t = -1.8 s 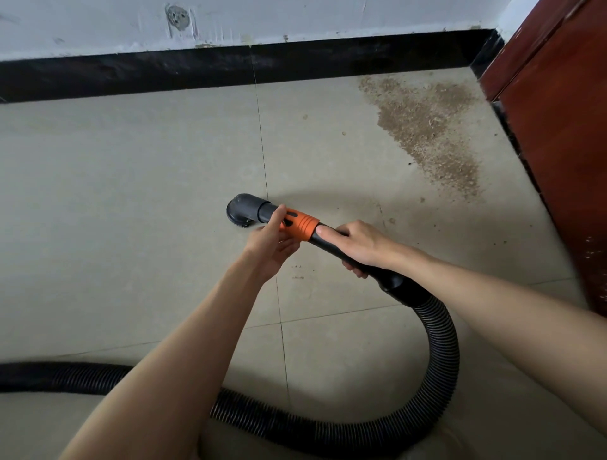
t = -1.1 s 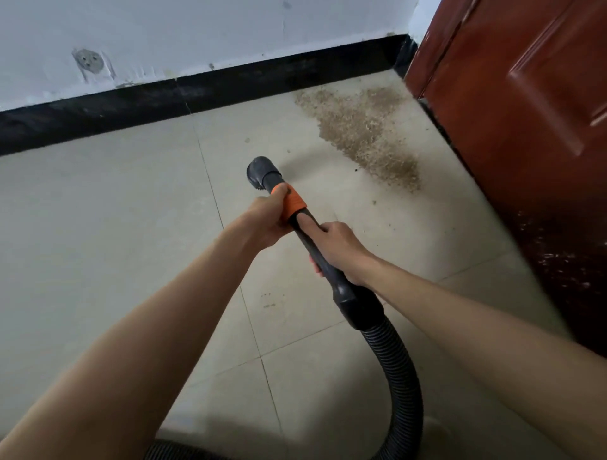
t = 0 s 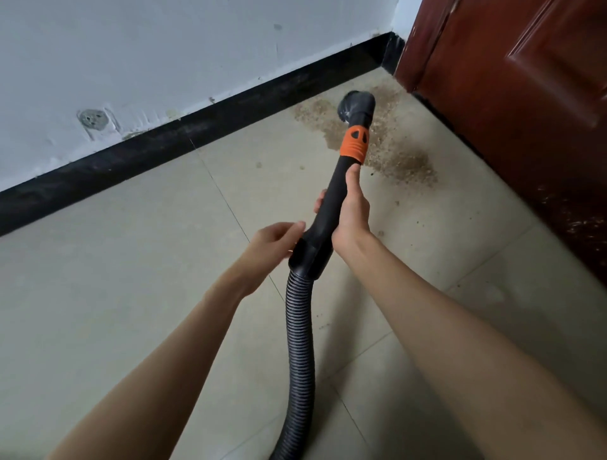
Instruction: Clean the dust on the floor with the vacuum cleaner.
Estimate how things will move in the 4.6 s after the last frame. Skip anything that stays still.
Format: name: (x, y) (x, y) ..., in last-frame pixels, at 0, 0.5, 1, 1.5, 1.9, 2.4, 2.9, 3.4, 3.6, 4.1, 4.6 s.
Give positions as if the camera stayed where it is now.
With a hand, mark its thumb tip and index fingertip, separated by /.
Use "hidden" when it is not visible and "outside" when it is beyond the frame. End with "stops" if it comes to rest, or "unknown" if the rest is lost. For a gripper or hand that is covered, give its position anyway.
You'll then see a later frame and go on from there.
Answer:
black vacuum hose and handle with orange collar: (353, 152) (341, 212) (322, 247) (345, 267) (390, 278) (427, 303) (476, 312) (452, 343) (445, 363) (438, 382) (375, 325)
left hand: (302, 224)/(310, 234) (306, 290)/(301, 301) (294, 307)/(280, 326) (309, 323)/(301, 342) (344, 329)/(333, 347) (372, 346)/(353, 360) (413, 346)/(392, 361) (394, 370)/(363, 371) (381, 392)/(353, 386) (388, 388)/(368, 399) (333, 353)/(317, 371)
right hand: (347, 165)/(327, 191) (328, 210)/(319, 228) (303, 246)/(298, 262) (324, 262)/(318, 274) (367, 271)/(359, 282) (404, 292)/(389, 300) (451, 298)/(431, 305) (449, 329)/(430, 334) (457, 346)/(431, 344) (447, 363)/(428, 369) (382, 306)/(365, 314)

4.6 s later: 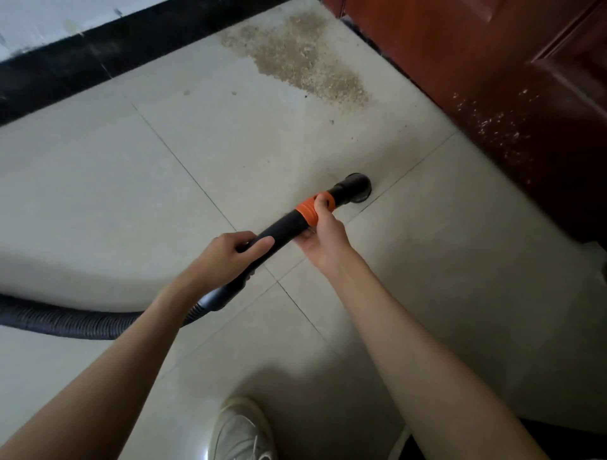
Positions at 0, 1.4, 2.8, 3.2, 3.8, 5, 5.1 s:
black vacuum hose and handle with orange collar: (309, 212) (180, 212) (201, 288) (187, 216) outside outside outside
left hand: (270, 237)/(258, 259) (159, 238)/(161, 262) (171, 295)/(158, 331) (159, 248)/(152, 267) outside/(132, 26) outside/(240, 7) outside/(243, 18)
right hand: (314, 194)/(303, 211) (178, 192)/(176, 214) (211, 260)/(215, 274) (189, 184)/(198, 201) (156, 16)/(146, 48) (296, 19)/(300, 25) (298, 30)/(298, 32)

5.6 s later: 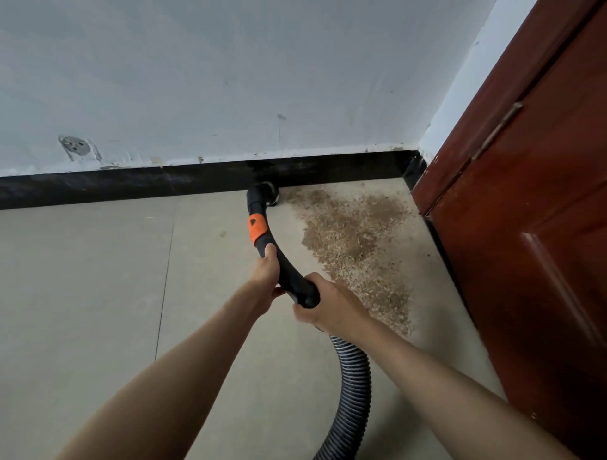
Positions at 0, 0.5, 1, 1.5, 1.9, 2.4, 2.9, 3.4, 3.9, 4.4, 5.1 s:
black vacuum hose and handle with orange collar: (259, 232) (279, 234) (323, 226) (368, 217) (385, 208) (392, 214) (396, 227) (402, 219) (395, 214) (383, 214) (364, 215)
left hand: (271, 248)/(277, 260) (291, 243)/(293, 260) (325, 234)/(324, 248) (366, 225)/(372, 244) (383, 214)/(384, 234) (390, 223)/(393, 243) (392, 236)/(393, 255) (399, 227)/(400, 246) (392, 222)/(392, 240) (384, 222)/(380, 238) (366, 224)/(362, 240)
right hand: (294, 304)/(303, 292) (317, 304)/(327, 290) (345, 297)/(358, 292) (370, 286)/(380, 286) (378, 270)/(386, 272) (381, 267)/(387, 282) (382, 278)/(384, 293) (387, 269)/(384, 281) (380, 264)/(379, 278) (373, 265)/(373, 281) (358, 268)/(358, 283)

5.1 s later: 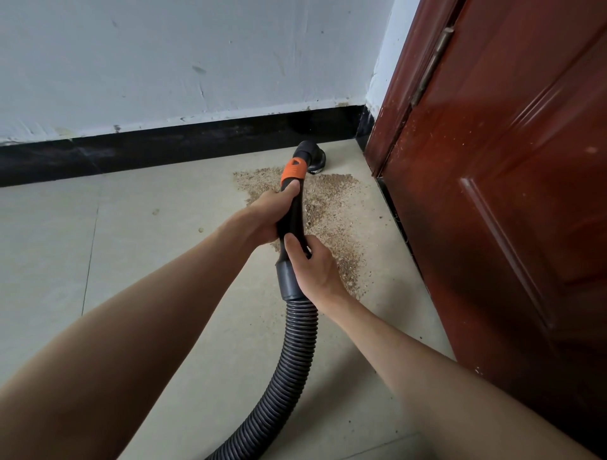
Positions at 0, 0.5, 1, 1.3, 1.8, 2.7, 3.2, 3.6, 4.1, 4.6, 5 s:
black vacuum hose and handle with orange collar: (293, 174) (274, 176) (247, 179) (235, 181) (211, 186) (180, 187) (231, 180) (322, 169) (335, 180) (335, 175) (330, 178)
left hand: (299, 184)/(299, 204) (283, 187)/(285, 207) (257, 189)/(260, 210) (245, 191)/(249, 212) (223, 196)/(228, 217) (191, 195)/(199, 212) (238, 187)/(250, 204) (323, 172)/(322, 193) (336, 184)/(335, 207) (339, 183)/(335, 207) (334, 186)/(329, 209)
right hand: (286, 233)/(289, 249) (273, 237)/(278, 256) (247, 243)/(253, 261) (238, 244)/(246, 263) (216, 249)/(226, 269) (191, 246)/(209, 264) (246, 238)/(261, 254) (316, 226)/(321, 242) (320, 233)/(323, 250) (321, 233)/(318, 249) (314, 234)/(310, 252)

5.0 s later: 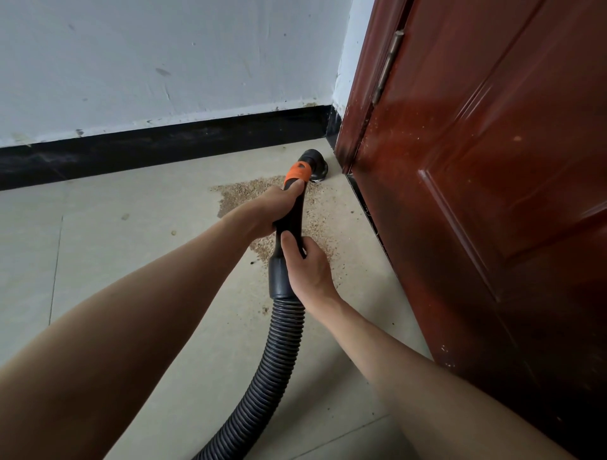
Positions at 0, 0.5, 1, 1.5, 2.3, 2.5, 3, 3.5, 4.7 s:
black vacuum hose and handle with orange collar: (298, 175) (278, 179) (264, 187) (255, 188) (262, 183) (260, 188) (238, 182) (225, 189) (193, 187)
left hand: (303, 182)/(300, 205) (286, 187)/(284, 209) (274, 195)/(273, 216) (265, 196)/(264, 218) (269, 191)/(268, 213) (268, 194)/(268, 216) (247, 188)/(248, 207) (236, 195)/(235, 216) (202, 193)/(204, 217)
right hand: (284, 229)/(281, 246) (267, 235)/(265, 255) (253, 246)/(254, 268) (244, 254)/(246, 275) (251, 245)/(254, 267) (251, 247)/(254, 268) (230, 241)/(234, 260) (220, 249)/(222, 270) (188, 252)/(197, 275)

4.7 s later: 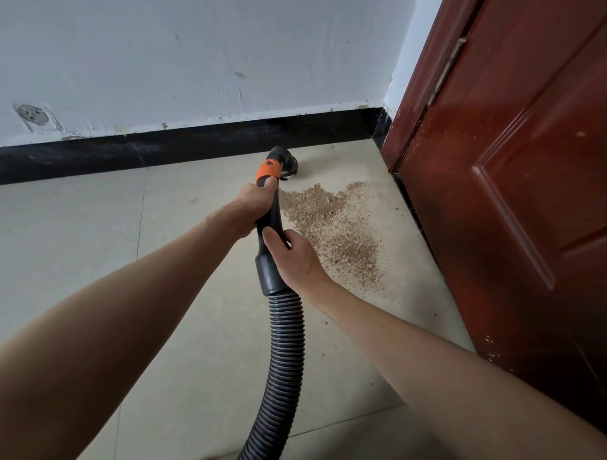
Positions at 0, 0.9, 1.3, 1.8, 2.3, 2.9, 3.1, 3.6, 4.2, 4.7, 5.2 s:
black vacuum hose and handle with orange collar: (268, 173) (245, 183) (297, 174) (265, 173) (247, 207) (253, 215) (259, 210) (292, 205) (335, 197) (367, 194) (374, 196)
left hand: (272, 179)/(271, 201) (256, 185)/(258, 207) (303, 175)/(302, 199) (273, 167)/(277, 196) (257, 204)/(264, 227) (256, 211)/(268, 238) (263, 206)/(274, 233) (296, 200)/(304, 228) (336, 193)/(339, 221) (367, 190)/(365, 219) (376, 192)/(374, 222)
right hand: (264, 227)/(268, 248) (249, 236)/(262, 254) (299, 227)/(312, 244) (274, 238)/(291, 252) (253, 256)/(275, 272) (258, 265)/(281, 281) (263, 259)/(284, 276) (294, 252)/(313, 269) (332, 244)/(343, 261) (357, 238)/(361, 255) (359, 239)/(363, 256)

